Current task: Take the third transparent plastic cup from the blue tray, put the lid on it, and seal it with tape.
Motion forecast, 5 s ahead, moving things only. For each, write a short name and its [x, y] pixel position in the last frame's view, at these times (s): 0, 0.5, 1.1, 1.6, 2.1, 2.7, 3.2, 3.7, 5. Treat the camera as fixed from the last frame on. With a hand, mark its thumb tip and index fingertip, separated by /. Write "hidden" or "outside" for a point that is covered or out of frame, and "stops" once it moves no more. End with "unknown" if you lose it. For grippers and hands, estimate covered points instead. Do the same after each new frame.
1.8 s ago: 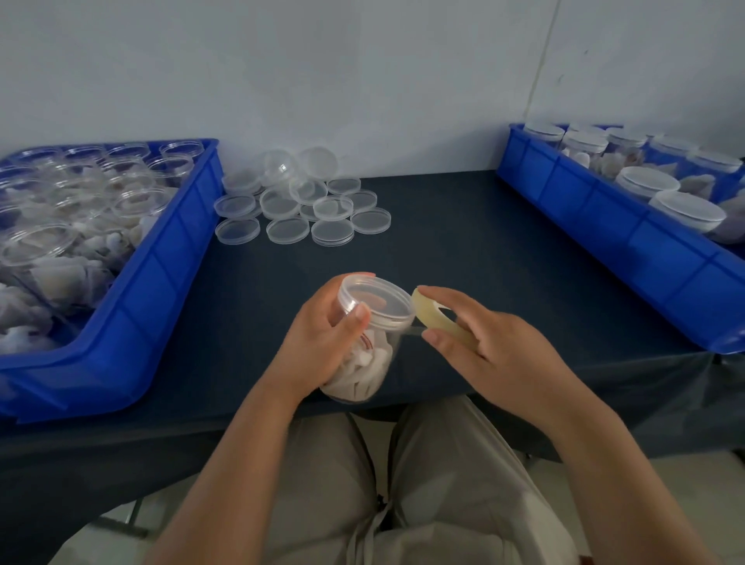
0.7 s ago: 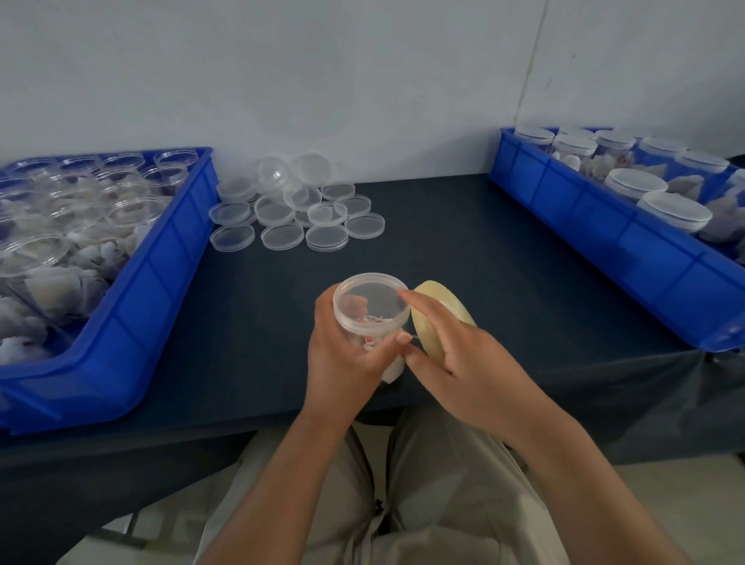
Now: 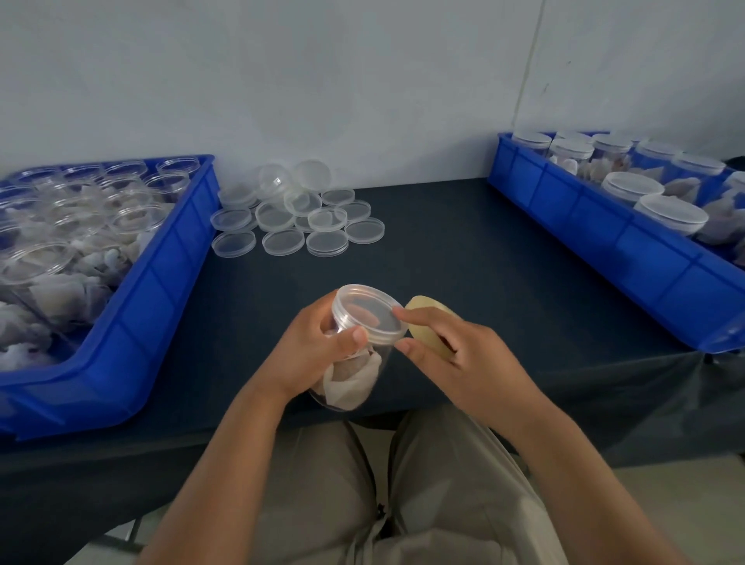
clear lidded plastic cup of tea bags: [357, 350] [363, 337] [366, 346] [377, 344] [359, 335] [362, 375] [364, 370] [372, 380] [734, 244]
roll of yellowish tape: [433, 324] [429, 334] [433, 330] [448, 343] [443, 330] [438, 318] [436, 327] stops
left hand: [377, 321]/[376, 301] [398, 327]/[358, 272] [369, 310]/[368, 280] [403, 334]/[371, 282] [392, 320]/[350, 274] [365, 350]/[346, 307] [358, 332]/[347, 301] [358, 320]/[377, 310] [370, 359]/[382, 343]
right hand: [403, 342]/[394, 310] [404, 333]/[401, 303] [417, 332]/[404, 328] [426, 331]/[412, 329] [410, 308]/[401, 321] [398, 337]/[392, 319] [398, 302]/[379, 293] [411, 327]/[388, 290] [696, 230]/outside

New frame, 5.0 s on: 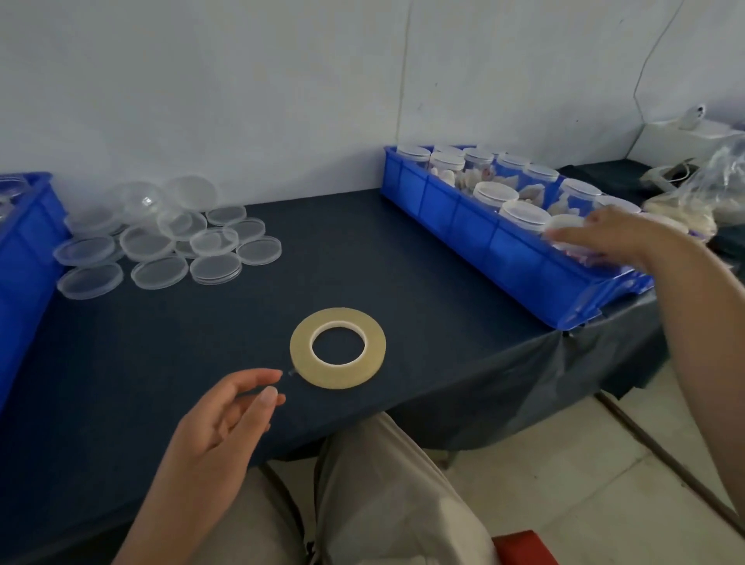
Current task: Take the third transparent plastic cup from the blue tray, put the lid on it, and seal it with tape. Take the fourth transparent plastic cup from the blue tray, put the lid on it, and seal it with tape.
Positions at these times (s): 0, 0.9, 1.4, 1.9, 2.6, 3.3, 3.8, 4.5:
clear plastic cup of tea bags: outside outside outside outside [191, 386] [208, 364] [193, 379] [189, 395]
translucent round plastic lid: [160, 271] [160, 271] [160, 271] [160, 271] [160, 271] [161, 272] [107, 283] [172, 297]
left hand: [265, 403]/[280, 378] [182, 378]/[213, 431] outside outside [215, 390]/[198, 387] [166, 292]/[159, 277] [104, 269]/[124, 276] [163, 288]/[165, 257]
right hand: [543, 231]/[577, 240] [209, 376]/[243, 407] [192, 409]/[241, 423] [192, 409]/[236, 428] [175, 431]/[196, 344] [186, 418]/[222, 332] [192, 391]/[212, 336] [154, 346]/[157, 255]

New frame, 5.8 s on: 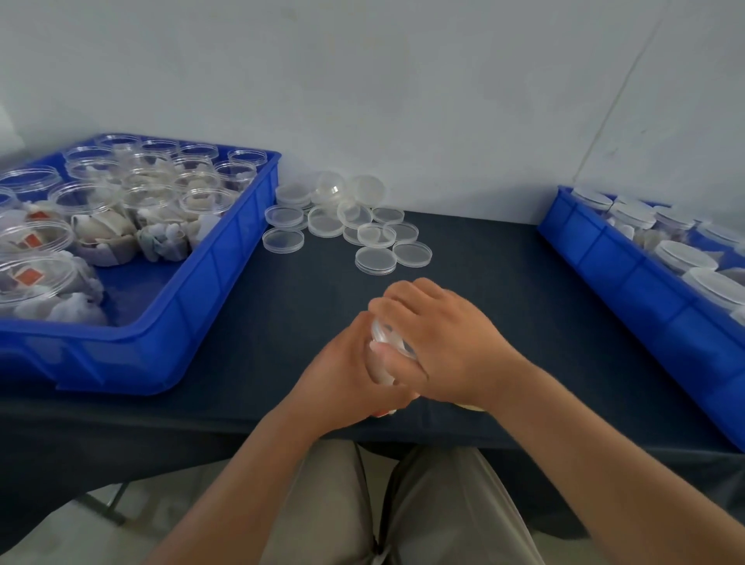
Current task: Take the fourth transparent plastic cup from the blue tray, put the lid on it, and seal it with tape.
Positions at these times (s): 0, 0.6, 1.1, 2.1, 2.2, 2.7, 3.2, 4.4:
roll of yellowish tape: [469, 404] [469, 404] [469, 404] [469, 404] [469, 404] [481, 384] [497, 368] [544, 387]
clear plastic cup of tea bags: [385, 365] [410, 360] [410, 360] [406, 357] [397, 356] [389, 352] [402, 355] [402, 355]
translucent round plastic lid: [396, 337] [427, 330] [426, 342] [419, 336] [403, 328] [391, 324] [403, 323] [403, 323]
left hand: [415, 383]/[400, 331] [440, 394]/[423, 344] [435, 396]/[414, 333] [430, 394]/[410, 329] [424, 389]/[395, 324] [415, 386]/[355, 291] [463, 364]/[451, 328] [430, 369]/[423, 371]
right hand: [375, 340]/[379, 321] [391, 332]/[432, 319] [402, 328]/[393, 310] [410, 327]/[400, 289] [450, 324]/[450, 294] [441, 390]/[461, 408] [469, 398]/[479, 400] [450, 401]/[446, 350]

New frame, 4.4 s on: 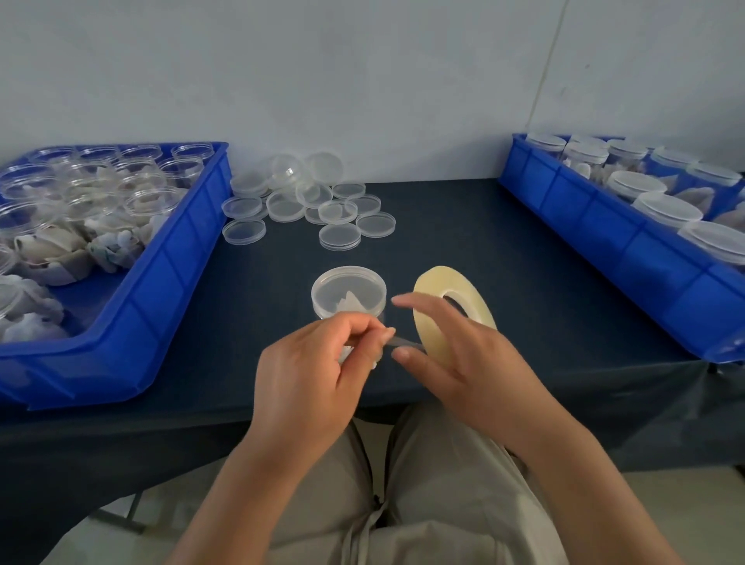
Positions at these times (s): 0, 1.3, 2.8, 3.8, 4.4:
roll of yellowish tape: [454, 315] [424, 328] [415, 337] [449, 327] [450, 323]
clear plastic cup of tea bags: [349, 315] [368, 332] [358, 336] [367, 345] [386, 377]
translucent round plastic lid: [348, 290] [370, 296] [359, 299] [378, 304] [401, 326]
left hand: [376, 325]/[376, 330] [408, 344]/[346, 264] [374, 320]/[339, 273] [373, 318]/[362, 272] [388, 327]/[406, 333]
right hand: [401, 353]/[397, 307] [403, 340]/[401, 355] [393, 342]/[391, 350] [424, 328]/[413, 300] [420, 349]/[409, 318]

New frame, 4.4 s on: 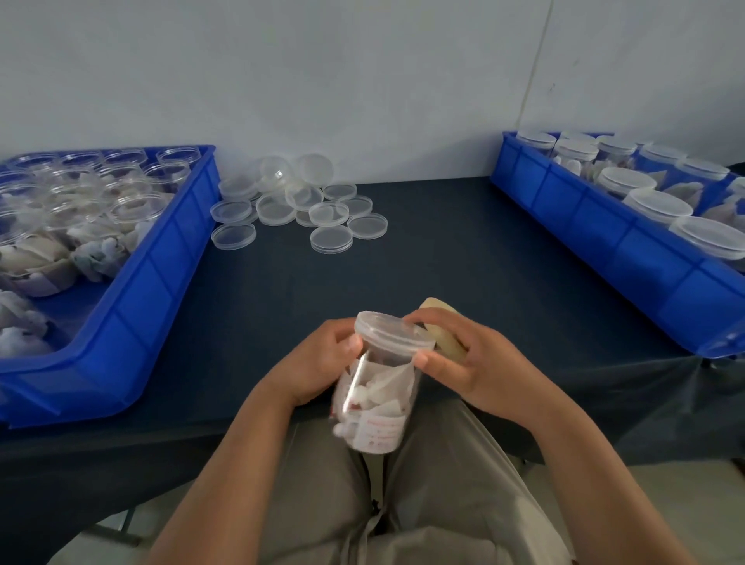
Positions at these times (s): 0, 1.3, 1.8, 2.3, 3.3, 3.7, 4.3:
roll of yellowish tape: [443, 327] [438, 332] [431, 337] [430, 341] [425, 335] stops
clear plastic cup of tea bags: [381, 384] [385, 329] [362, 344] [362, 379] [363, 383] [368, 388] [342, 378]
translucent round plastic lid: [395, 332] [388, 303] [373, 303] [375, 327] [382, 323] [373, 334] [348, 324]
left hand: [381, 333]/[400, 337] [424, 361]/[353, 280] [387, 357]/[350, 294] [369, 362]/[376, 330] [333, 309]/[367, 307] [386, 344]/[369, 310] [346, 328]/[344, 308]
right hand: [414, 355]/[402, 322] [390, 357]/[411, 283] [432, 337]/[418, 309] [420, 345]/[407, 312] [415, 332]/[389, 309] [382, 349]/[381, 330] [421, 342]/[405, 310]

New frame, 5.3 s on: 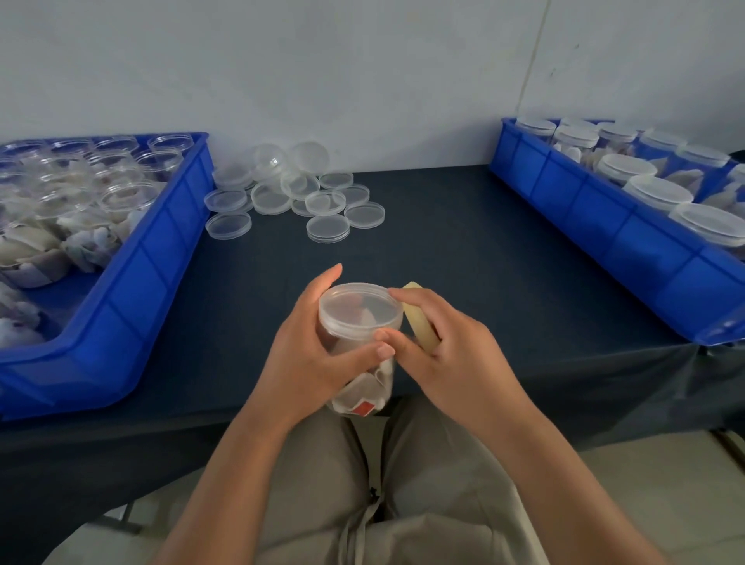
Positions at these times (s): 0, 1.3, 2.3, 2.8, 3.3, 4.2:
roll of yellowish tape: [420, 317] [421, 324] [439, 308] stops
clear plastic cup of tea bags: [360, 350] [355, 339] [355, 375] [352, 382] [363, 372] outside
translucent round plastic lid: [360, 309] [364, 326] [345, 316] [342, 320] [362, 323] outside
left hand: [391, 354]/[352, 271] [401, 375]/[360, 292] [363, 319]/[344, 295] [357, 325]/[354, 300] [364, 328]/[353, 292] [328, 312]/[335, 304]
right hand: [377, 334]/[386, 293] [412, 326]/[405, 336] [409, 298]/[371, 291] [384, 318]/[367, 290] [353, 358]/[369, 300] outside

